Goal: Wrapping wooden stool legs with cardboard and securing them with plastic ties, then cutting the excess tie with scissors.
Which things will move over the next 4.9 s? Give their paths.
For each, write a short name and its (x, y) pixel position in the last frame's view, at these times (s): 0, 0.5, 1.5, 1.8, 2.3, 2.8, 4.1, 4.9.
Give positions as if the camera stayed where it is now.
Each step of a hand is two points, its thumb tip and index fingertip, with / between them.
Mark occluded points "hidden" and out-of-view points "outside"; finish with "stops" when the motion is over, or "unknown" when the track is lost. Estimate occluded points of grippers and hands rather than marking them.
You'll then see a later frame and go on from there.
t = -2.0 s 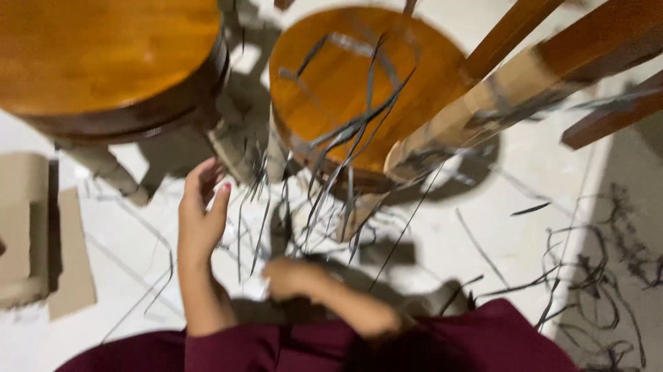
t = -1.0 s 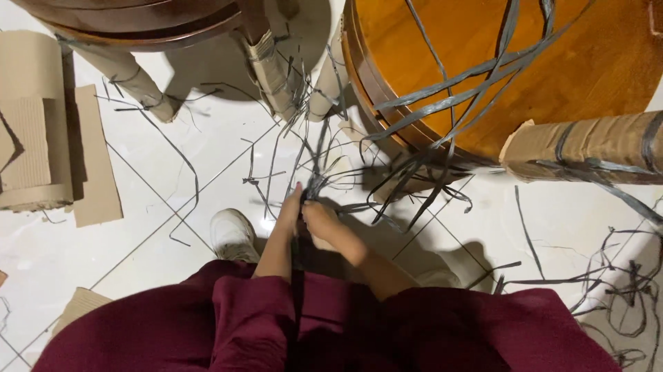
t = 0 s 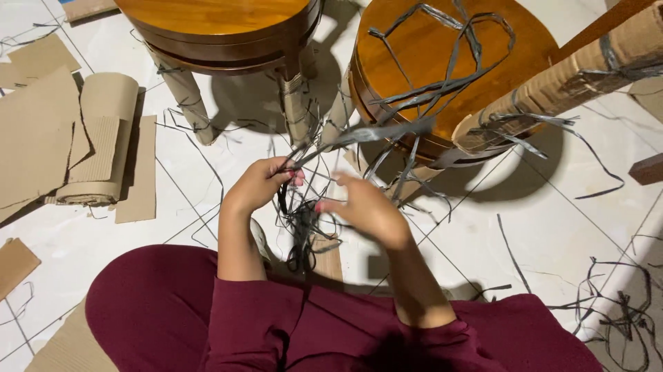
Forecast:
grey plastic tie strands: (331, 145) (376, 164) (428, 158) (353, 172) (422, 176) (330, 194) (456, 174) (438, 181)
left hand: (289, 177)/(300, 178) (315, 192)/(317, 157) (302, 159)/(305, 164) (332, 170)/(338, 173) (289, 149)/(293, 172) (281, 141)/(291, 166) (365, 219)/(358, 165) (348, 160)/(359, 175)
right hand: (318, 210)/(331, 180) (343, 157)/(334, 156) (481, 151)/(449, 153) (318, 215)/(339, 158) (423, 162)/(412, 177) (340, 230)/(348, 232) (502, 174)/(469, 194) (438, 154)/(414, 164)

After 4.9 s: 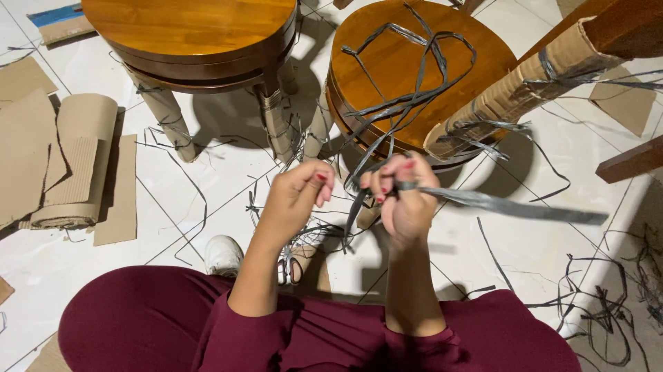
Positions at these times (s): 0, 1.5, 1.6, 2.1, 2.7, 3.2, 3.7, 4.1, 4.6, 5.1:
grey plastic tie strands: (414, 188) (313, 188) (317, 188) (366, 162) (372, 171) (361, 189) (410, 176) (439, 209) (400, 197) (363, 195)
left hand: (328, 171)/(340, 185) (294, 180)/(290, 199) (301, 184)/(299, 203) (212, 176)/(215, 180) (247, 166)/(240, 148) (333, 175)/(340, 185) (315, 168)/(321, 180) (254, 185)/(264, 188) (327, 175)/(320, 151) (330, 179)/(328, 195)
right hand: (412, 163)/(391, 173) (334, 178)/(312, 180) (329, 176)/(311, 179) (393, 157)/(381, 161) (414, 168)/(396, 173) (381, 180)/(386, 164) (487, 149)/(467, 158) (547, 190)/(523, 203) (478, 164)/(455, 179) (356, 217)/(372, 187)

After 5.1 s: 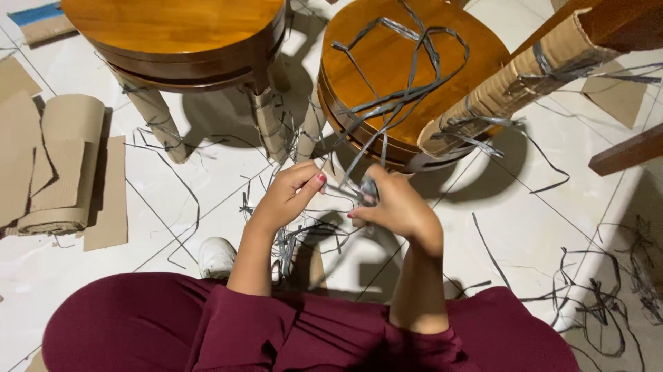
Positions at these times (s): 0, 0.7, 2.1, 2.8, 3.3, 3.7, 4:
grey plastic tie strands: (357, 193) (388, 208) (332, 214) (311, 190) (310, 179) (282, 187) (395, 110)
left hand: (323, 178)/(321, 194) (252, 173)/(259, 182) (325, 194)/(336, 195) (236, 178)/(188, 156) (280, 157)/(293, 169) (189, 153)/(192, 148) (276, 178)/(246, 135)
right hand: (350, 216)/(366, 185) (458, 162)/(432, 178) (302, 256)/(313, 167) (363, 193)/(358, 196) (286, 225)/(302, 159) (341, 210)/(321, 181) (404, 116)/(412, 84)

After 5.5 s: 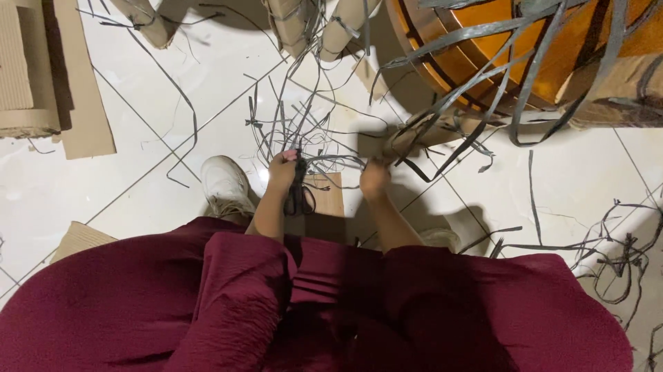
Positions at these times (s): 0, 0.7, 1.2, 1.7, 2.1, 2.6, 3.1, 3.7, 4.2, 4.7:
grey plastic tie strands: (323, 160) (314, 139) (315, 159) (338, 224) (386, 228) (387, 217) (388, 179) (341, 185) (434, 166) (486, 211)
left hand: (295, 163)/(297, 154) (294, 117)/(305, 119) (285, 143)/(292, 133) (325, 203)/(336, 155) (367, 204)/(380, 205) (320, 158)/(321, 186) (290, 155)/(296, 176) (269, 141)/(288, 158) (317, 143)/(323, 164) (258, 128)/(255, 124)
right hand: (372, 173)/(376, 173) (328, 142)/(324, 143) (344, 159)/(344, 167) (309, 184)/(300, 193) (385, 176)/(383, 154) (448, 214)/(459, 171) (455, 156)/(443, 167) (337, 221)/(354, 135) (513, 166)/(465, 183) (529, 193)/(467, 206)

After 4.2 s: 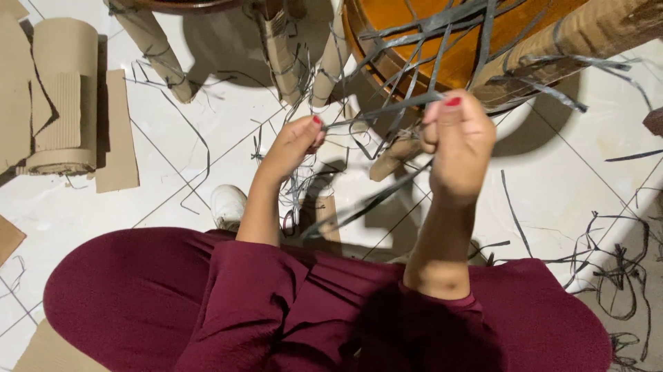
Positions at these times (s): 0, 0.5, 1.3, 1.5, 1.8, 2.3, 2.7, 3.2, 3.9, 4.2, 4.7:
grey plastic tie strands: (399, 109) (417, 105) (289, 97) (300, 97) (362, 77) outside stops
thin grey plastic tie strands: hidden hidden hidden (300, 128) (300, 128) (300, 128) (300, 128) (300, 128) (300, 128) (300, 128) (318, 125)
left hand: (317, 118)/(323, 138) (273, 123)/(270, 123) (230, 68)/(225, 74) (210, 83)/(211, 84) (238, 84)/(260, 72) (270, 89)/(259, 74) (278, 154)/(264, 144) (300, 169)/(300, 157) (307, 179)/(300, 165) (306, 183)/(293, 165) (322, 138)/(317, 129)
right hand: (450, 94)/(423, 118) (451, 96)/(419, 123) (337, 135)/(324, 132) (366, 112)/(350, 128) (397, 82)/(373, 92) (420, 31)/outside (300, 192)/(298, 173) (336, 184)/(339, 168) (324, 176)/(325, 160) (331, 180)/(330, 170) (329, 140)/(326, 138)

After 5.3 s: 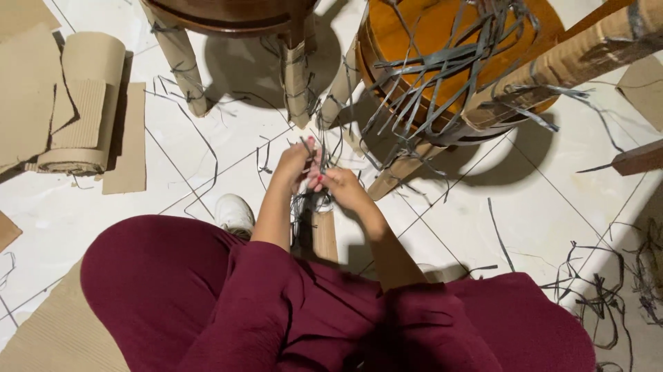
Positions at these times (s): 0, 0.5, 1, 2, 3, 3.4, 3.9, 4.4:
thin grey plastic tie strands: (317, 165) (312, 153) (342, 163) (323, 136) (408, 128) (373, 138) (348, 119) (335, 125)
left hand: (309, 139)/(313, 146) (307, 126)/(320, 133) (323, 205)/(339, 213) (238, 113)/(241, 100) (293, 125)/(295, 131) (338, 162)/(351, 168) (274, 105)/(284, 123) (282, 101)/(277, 110)
right hand: (314, 177)/(309, 184) (312, 178)/(308, 184) (338, 148)/(323, 145) (397, 157)/(386, 163) (532, 156)/(525, 162) (347, 183)/(370, 124) (392, 183)/(390, 180) (323, 176)/(318, 178)

